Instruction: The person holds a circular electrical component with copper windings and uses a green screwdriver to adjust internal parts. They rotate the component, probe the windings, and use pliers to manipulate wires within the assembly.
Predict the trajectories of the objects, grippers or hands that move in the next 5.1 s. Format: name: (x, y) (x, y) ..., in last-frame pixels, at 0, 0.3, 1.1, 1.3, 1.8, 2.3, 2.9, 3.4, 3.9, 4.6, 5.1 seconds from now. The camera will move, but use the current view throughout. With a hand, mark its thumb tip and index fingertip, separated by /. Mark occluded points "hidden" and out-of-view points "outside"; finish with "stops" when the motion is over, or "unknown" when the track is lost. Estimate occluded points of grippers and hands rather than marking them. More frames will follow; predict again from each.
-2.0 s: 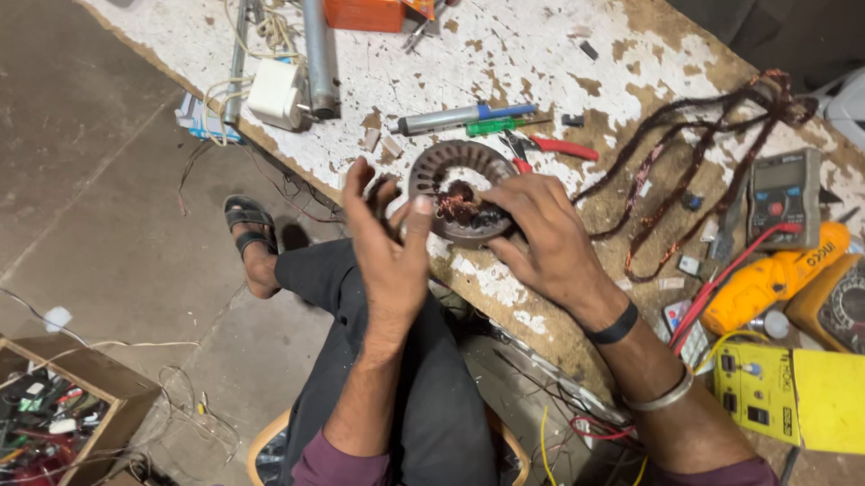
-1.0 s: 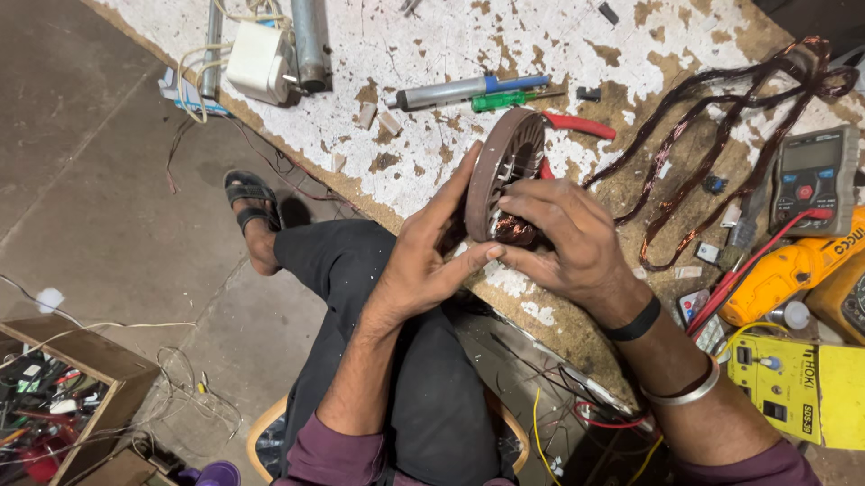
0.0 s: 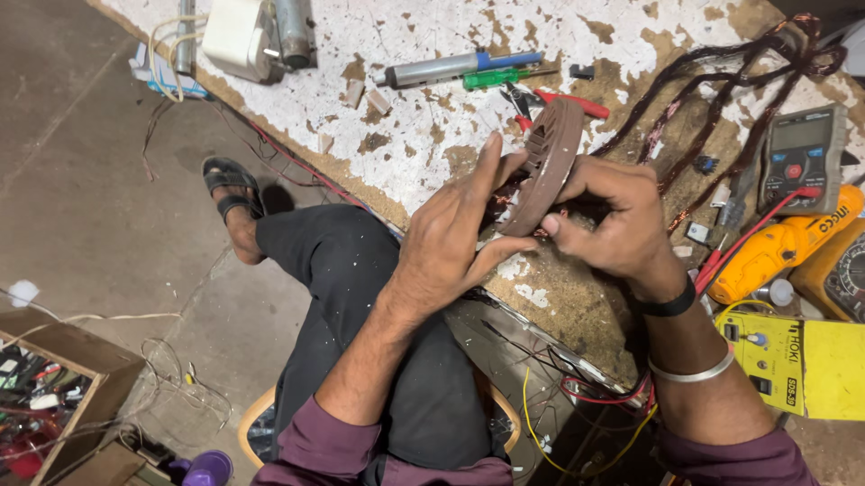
round stator with copper windings: (543, 171) (543, 168) (546, 171) (529, 168) (547, 161) (537, 163) (534, 176) (523, 190) (522, 185) (523, 173) (482, 156)
left hand: (539, 259)/(492, 137) (540, 257)/(515, 170) (514, 222)/(517, 179) (508, 219)/(510, 182) (518, 213)/(515, 179) (507, 204)/(509, 180) (506, 214)/(515, 189) (495, 223)/(507, 196) (504, 235)/(515, 192) (495, 220)/(509, 187) (449, 189)/(481, 159)
right hand: (542, 216)/(553, 202) (548, 208)/(550, 180) (543, 215)/(539, 184) (536, 211)/(540, 189) (553, 207)/(547, 193) (539, 207)/(539, 196) (547, 222)/(539, 201) (540, 235)/(544, 217) (539, 230)/(535, 207) (539, 225)/(536, 197) (502, 239)/(528, 158)

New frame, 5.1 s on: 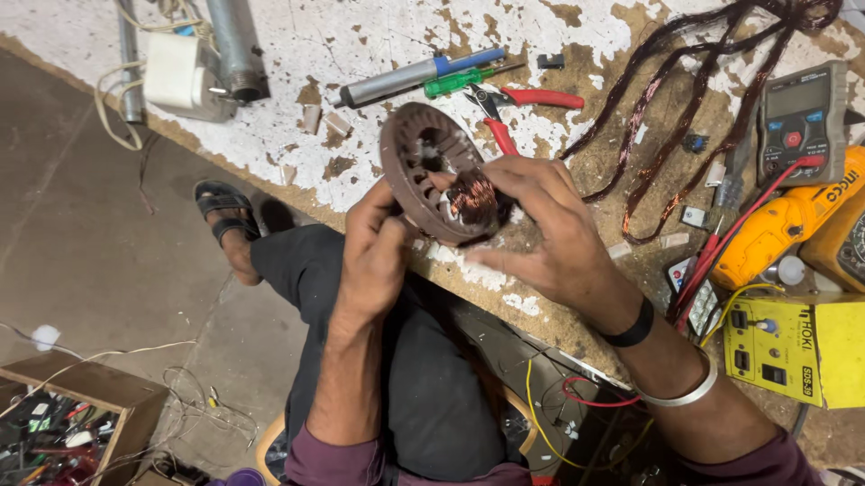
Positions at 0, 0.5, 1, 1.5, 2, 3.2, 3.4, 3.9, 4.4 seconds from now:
round stator with copper windings: (441, 175) (444, 181) (496, 233) (519, 229) (521, 227) (520, 226) (513, 227) (524, 236) (527, 233)
left hand: (411, 214)/(443, 177) (456, 261)/(454, 194) (503, 270)/(485, 244) (577, 300)/(475, 210) (573, 305)/(449, 187) (569, 296)/(443, 184) (570, 301)/(439, 181) (563, 321)/(451, 173) (565, 306)/(465, 181)
right hand: (470, 260)/(488, 174) (477, 250)/(488, 211) (473, 219)/(494, 197) (492, 219)/(493, 192) (484, 221)/(489, 202) (520, 199)/(498, 172) (584, 208)/(508, 183) (529, 253)/(504, 205) (549, 254)/(520, 239)

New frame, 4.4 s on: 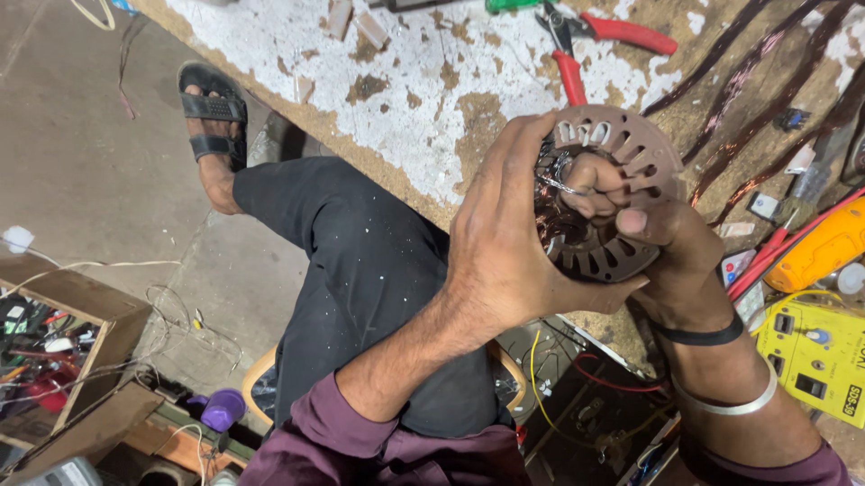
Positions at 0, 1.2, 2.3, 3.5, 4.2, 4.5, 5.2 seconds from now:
round stator with copper windings: (601, 193) (596, 192) (576, 199) (598, 191) (588, 195) (593, 197) (598, 183)
left hand: (627, 283)/(544, 118) (635, 281)/(535, 116) (609, 289)/(533, 132) (602, 282)/(543, 154) (595, 286)/(536, 156) (589, 295)/(539, 157) (606, 263)/(561, 132)
right hand: (627, 221)/(581, 198) (627, 195)/(584, 171) (599, 219)/(570, 167) (626, 226)/(581, 159) (599, 234)/(557, 180) (605, 243)/(564, 163) (613, 222)/(580, 154)

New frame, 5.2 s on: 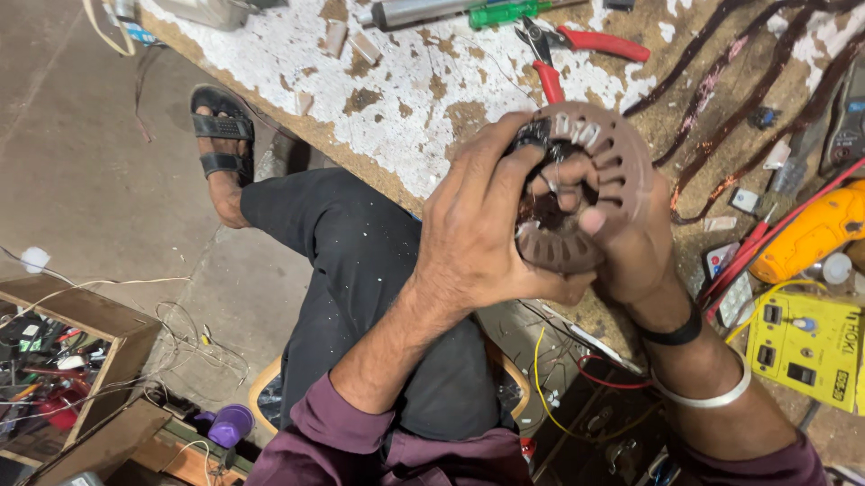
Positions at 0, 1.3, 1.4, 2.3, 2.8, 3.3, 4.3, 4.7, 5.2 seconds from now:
round stator with copper windings: (577, 186) (567, 182) (561, 180) (563, 175) (570, 172) (574, 172) (553, 177) (558, 174) (564, 182)
left hand: (590, 264)/(538, 138) (592, 261)/(528, 169) (591, 258)/(534, 159) (601, 260)/(512, 143) (596, 255)/(522, 137) (591, 257)/(530, 128) (569, 256)/(513, 184) (579, 255)/(536, 139) (579, 258)/(514, 176)
right hand: (591, 222)/(562, 160) (600, 197)/(581, 129) (600, 197)/(578, 128) (587, 197)/(562, 132) (582, 199)/(566, 128) (595, 187)/(565, 166) (568, 204)/(574, 145) (573, 206)/(559, 141) (570, 210)/(544, 146)

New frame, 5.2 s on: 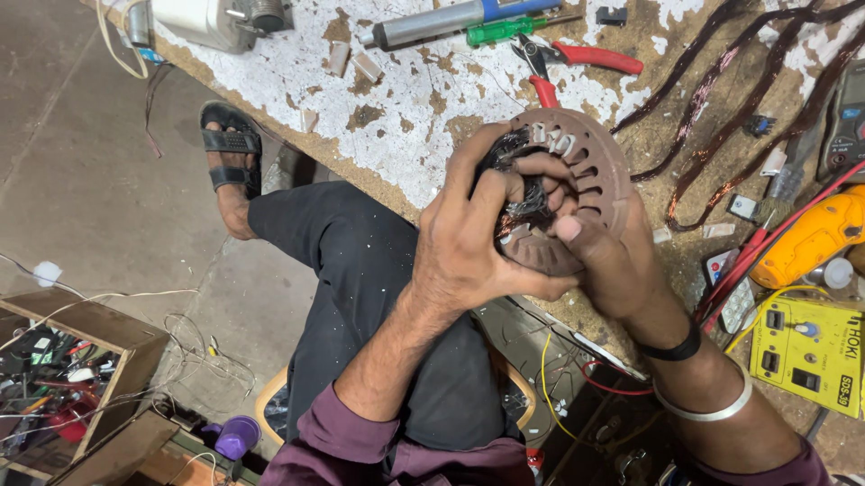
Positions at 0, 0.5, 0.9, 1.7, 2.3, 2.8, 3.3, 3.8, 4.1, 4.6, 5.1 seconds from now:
round stator with copper windings: (558, 193) (560, 193) (553, 182) (547, 179) (548, 177) (546, 184) (543, 167) (547, 184) (547, 188) (542, 197) (540, 198)
left hand: (575, 267)/(510, 188) (574, 270)/(533, 163) (566, 264)/(506, 177) (570, 251)/(507, 165) (558, 246)/(507, 122) (549, 261)/(496, 183) (560, 254)/(488, 126) (576, 263)/(487, 128) (572, 270)/(481, 134) (563, 272)/(485, 139) (560, 267)/(493, 140)
right hand: (564, 221)/(539, 158) (572, 213)/(554, 175) (558, 207)/(554, 142) (556, 220)/(541, 144) (541, 220)/(540, 152) (517, 240)/(519, 171) (524, 236)/(571, 106) (593, 244)/(538, 111) (601, 248)/(545, 105) (595, 272)/(558, 114) (578, 276)/(564, 121)

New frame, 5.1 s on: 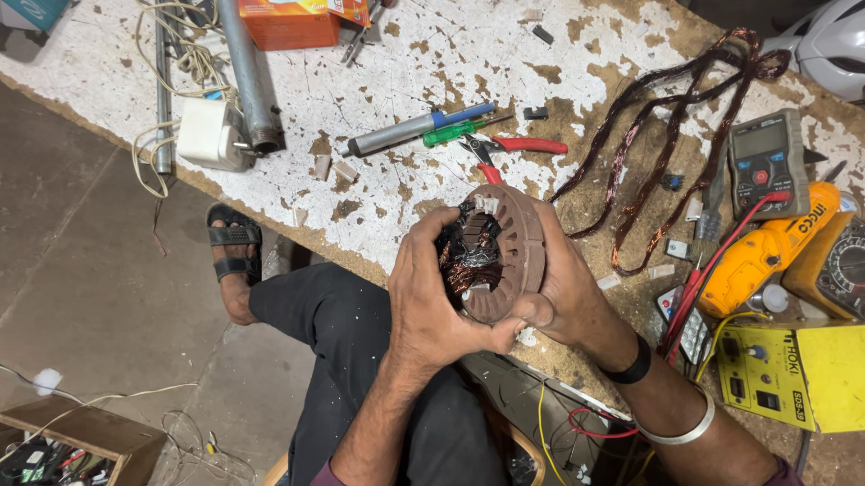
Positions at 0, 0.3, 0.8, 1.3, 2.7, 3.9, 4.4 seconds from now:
round stator with copper windings: (495, 254) (493, 252) (466, 255) (407, 239) (443, 247) (468, 256) (477, 260)
green screwdriver: (459, 130) (459, 130) (459, 130) (459, 130) (564, 228) (570, 205) (566, 208)
left hand: (522, 310)/(451, 213) (519, 306)/(448, 211) (507, 321)/(430, 185) (339, 262)/(390, 198) (443, 302)/(431, 188) (483, 310)/(457, 204) (485, 316)/(464, 205)
right hand: (526, 310)/(508, 193) (520, 305)/(505, 193) (519, 318)/(484, 232) (494, 189)/(483, 142) (541, 225)/(533, 215) (548, 202)/(528, 208) (552, 202)/(526, 215)

